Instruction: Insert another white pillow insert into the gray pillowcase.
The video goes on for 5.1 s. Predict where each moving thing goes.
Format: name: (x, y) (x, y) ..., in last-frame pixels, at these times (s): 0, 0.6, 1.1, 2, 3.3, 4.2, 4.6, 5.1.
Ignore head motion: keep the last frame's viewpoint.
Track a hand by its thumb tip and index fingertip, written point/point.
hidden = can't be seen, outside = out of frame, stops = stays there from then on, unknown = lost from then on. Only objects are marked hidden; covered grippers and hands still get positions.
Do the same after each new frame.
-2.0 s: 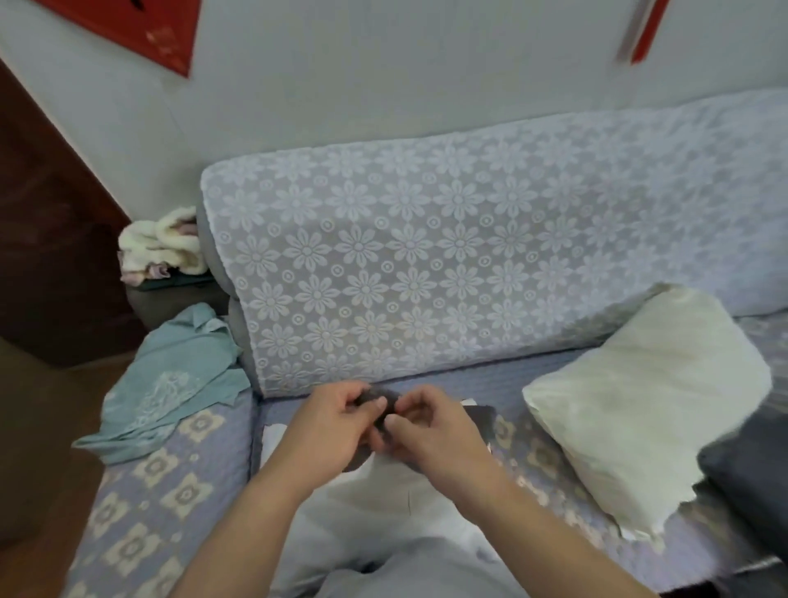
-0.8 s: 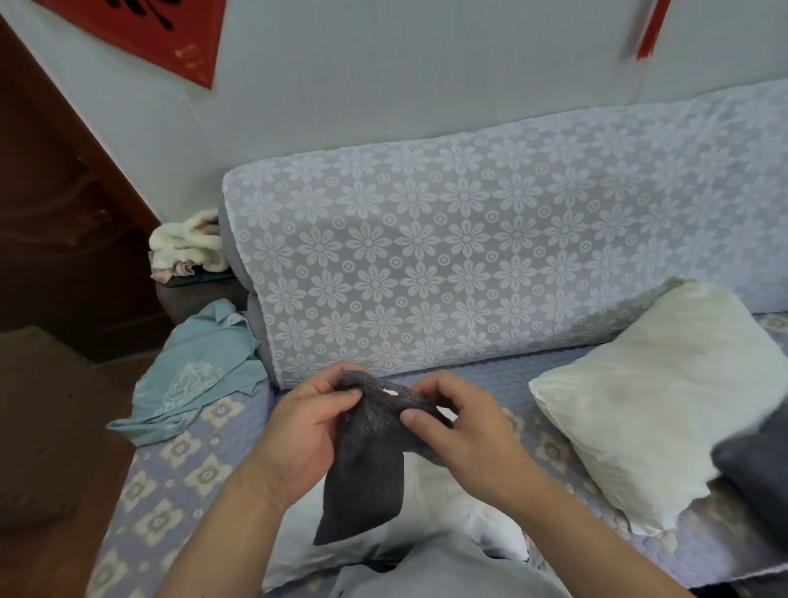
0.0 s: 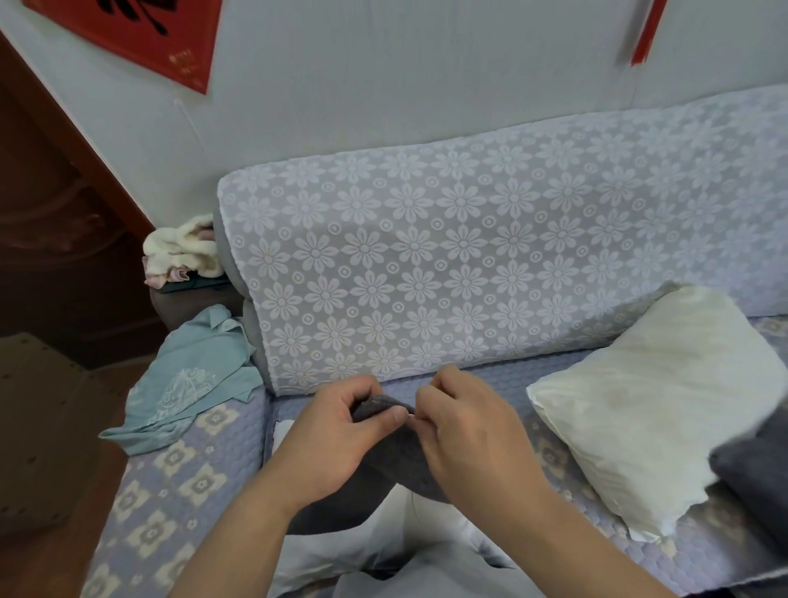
gray pillowcase: (382, 462) (396, 457) (354, 420) (421, 476) (408, 480) (366, 489) (349, 465) (366, 443)
left hand: (405, 407)/(381, 420) (408, 404)/(397, 419) (251, 372)/(256, 383) (397, 417)/(401, 420) (202, 436)/(209, 439) outside (425, 502)/(408, 460) (353, 388)/(365, 401)
right hand: (413, 411)/(433, 425) (434, 397)/(432, 405) (478, 348)/(473, 354) (530, 410)/(534, 420) (497, 416)/(509, 421) (512, 524)/(505, 508) (452, 478)/(449, 469) (426, 398)/(452, 352)

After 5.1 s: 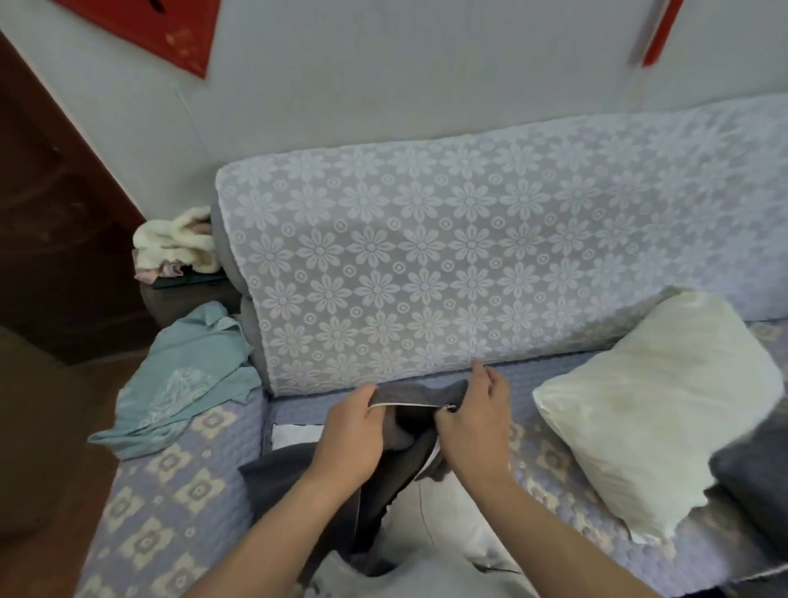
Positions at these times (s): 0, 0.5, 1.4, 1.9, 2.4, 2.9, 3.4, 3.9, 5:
gray pillowcase: (388, 456) (381, 445) (427, 421) (416, 423) (415, 436) (415, 450) (411, 470) (406, 490) (309, 428)
white pillow insert with red piping: (419, 512) (419, 512) (419, 512) (419, 512) (419, 512) (419, 512) (419, 512) (424, 441) (543, 411)
left hand: (375, 400)/(387, 413) (390, 399)/(377, 372) (378, 364)/(376, 350) (402, 404)/(402, 386) (390, 344)/(402, 338) (392, 377)/(386, 390) (378, 422)/(385, 425) (373, 498)/(378, 491) (337, 408)/(333, 401)
right hand: (447, 409)/(474, 360) (457, 352)/(461, 341) (472, 320)/(455, 328) (475, 329)/(472, 335) (421, 384)/(414, 370) (428, 380)/(413, 377) (411, 419)/(400, 406) (468, 414)/(486, 426) (436, 412)/(466, 403)

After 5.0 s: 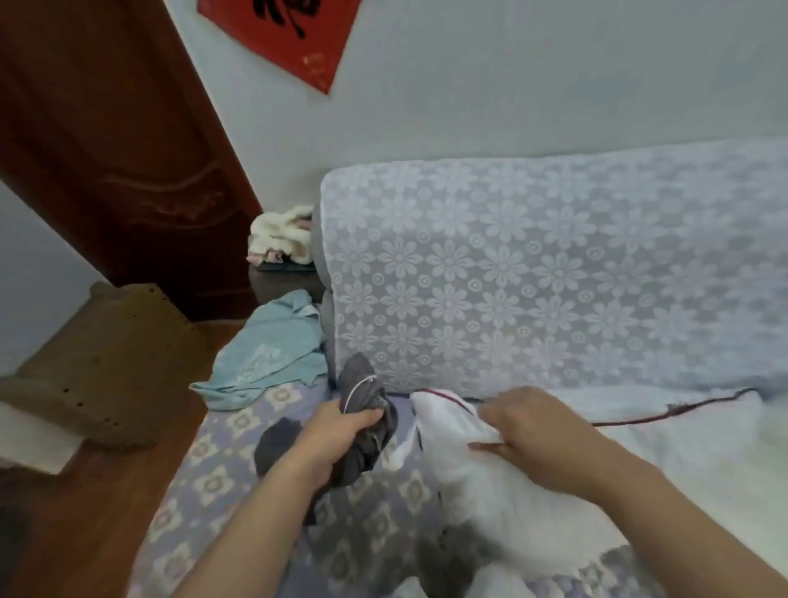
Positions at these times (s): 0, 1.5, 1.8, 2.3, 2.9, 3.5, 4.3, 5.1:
gray pillowcase: (351, 425) (446, 563) (464, 543) (525, 548) (559, 560) (612, 572) (532, 535) (473, 507)
white pillow insert with red piping: (566, 481) outside outside outside outside hidden outside outside
left hand: (379, 414)/(378, 406) (466, 507)/(470, 505) (465, 517)/(484, 511) (521, 537)/(538, 495) (517, 561)/(539, 528) (503, 526)/(484, 490) (423, 481)/(436, 450) (489, 468)/(494, 455)
right hand: (470, 444)/(506, 443) (546, 532)/(502, 503) (545, 527)/(498, 499) (553, 531)/(537, 509) (606, 485)/(613, 498) (787, 533)/(741, 544) (684, 535)/(646, 518) (593, 520)/(589, 517)

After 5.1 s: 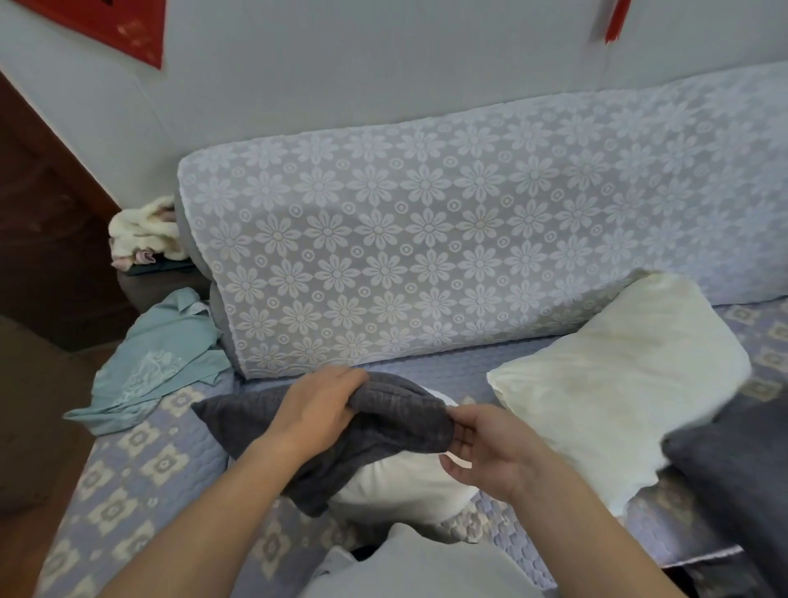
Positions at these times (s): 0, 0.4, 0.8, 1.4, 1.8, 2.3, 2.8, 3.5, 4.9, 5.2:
gray pillowcase: (345, 438) (362, 474) (355, 493) (307, 368) (442, 379) (448, 411) (417, 401) (416, 406) (437, 407) (445, 422)
white pillow insert with red piping: (400, 481) (424, 499) (388, 521) (378, 482) (386, 466) (390, 478) (375, 485) (419, 500) (406, 502) (390, 509)
left hand: (360, 403)/(364, 391) (403, 445)/(392, 428) (413, 473)/(390, 397) (344, 480)/(281, 439) (377, 474)/(372, 437) (330, 459)/(330, 455) (330, 467)/(327, 442) (457, 509)/(461, 464) (367, 454)/(361, 462) (368, 474)/(363, 491)
right hand: (440, 419)/(435, 416) (457, 420)/(442, 423) (413, 488)/(407, 416) (352, 358)/(347, 353) (500, 435)/(494, 432) (452, 440)/(449, 427) (441, 418)/(441, 398) (451, 415)/(452, 403) (456, 416)/(460, 410) (409, 442)/(408, 441)

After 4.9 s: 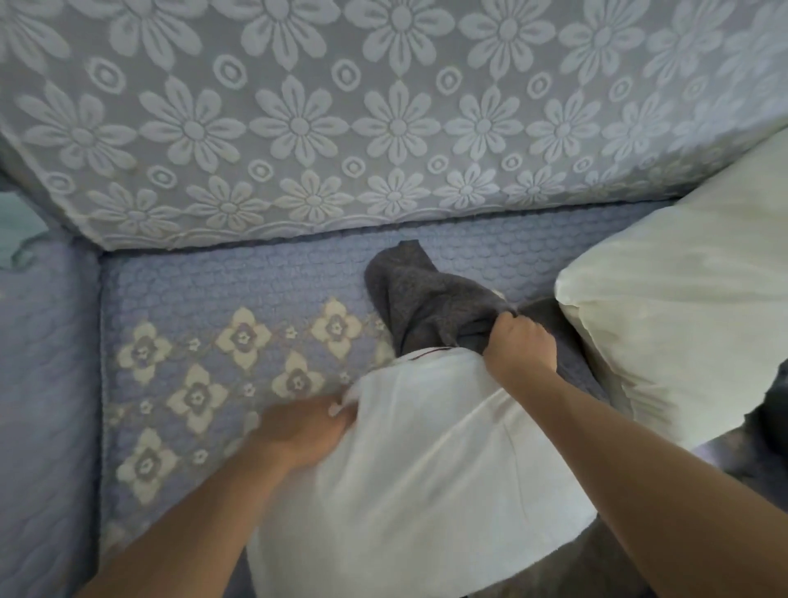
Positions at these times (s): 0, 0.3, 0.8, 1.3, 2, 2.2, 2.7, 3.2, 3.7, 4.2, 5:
gray pillowcase: (468, 318) (507, 363) (467, 379) (446, 402) (436, 387) (439, 375) (434, 381) (443, 377) (445, 371) (437, 370) (431, 373)
white pillow insert with red piping: (425, 475) (413, 510) (387, 524) (365, 556) (361, 547) (359, 540) (360, 545) (360, 549) (358, 552) (350, 545) (344, 570)
left hand: (357, 401)/(342, 400) (366, 446)/(355, 463) (337, 411)/(309, 387) (327, 467)/(334, 438) (341, 438)/(322, 388) (325, 413)/(323, 380) (335, 426)/(315, 388) (315, 425)/(290, 393) (302, 452)/(294, 452) (310, 434)/(324, 413) (329, 483)/(357, 439)
right hand: (502, 337)/(506, 325) (437, 392)/(437, 393) (431, 432)/(420, 387) (378, 519)/(348, 505) (401, 464)/(382, 454) (379, 448)/(382, 430) (383, 466)/(372, 437) (372, 475)/(362, 455) (377, 446)/(359, 439) (354, 452)/(369, 430) (384, 444)/(369, 437)

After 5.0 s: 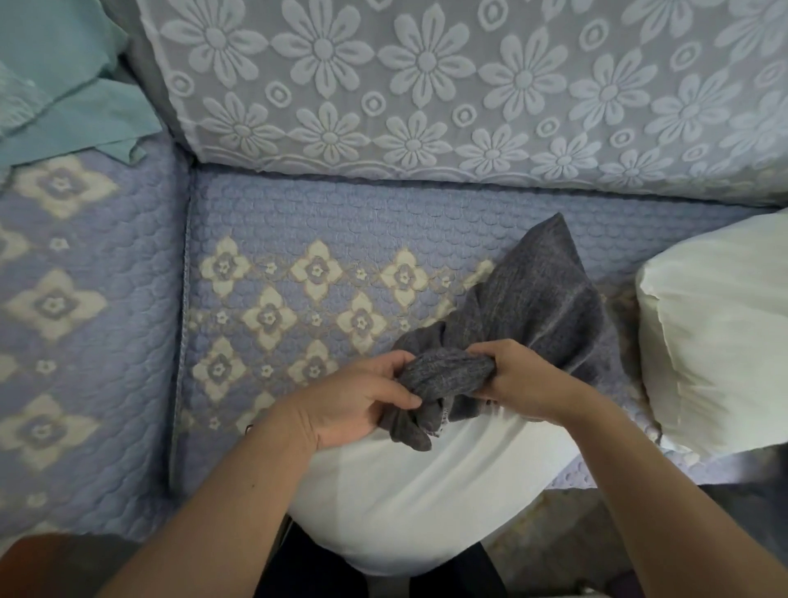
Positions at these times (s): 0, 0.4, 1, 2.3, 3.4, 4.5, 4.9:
gray pillowcase: (523, 333) (528, 324) (491, 327) (483, 355) (503, 371) (482, 358) (484, 358)
white pillow insert with red piping: (419, 487) (406, 480) (426, 480) (423, 501) (408, 542) (436, 532) (433, 533)
left hand: (419, 412)/(437, 380) (411, 376)/(405, 334) (389, 455)/(381, 430) (393, 421)/(405, 401) (388, 454)/(396, 433) (371, 452)/(392, 436) (359, 452)/(381, 437)
right hand: (460, 390)/(451, 380) (403, 400)/(405, 391) (379, 378)/(379, 371) (384, 434)/(377, 422) (447, 453)/(431, 445) (412, 465)/(381, 429) (418, 460)/(413, 450)

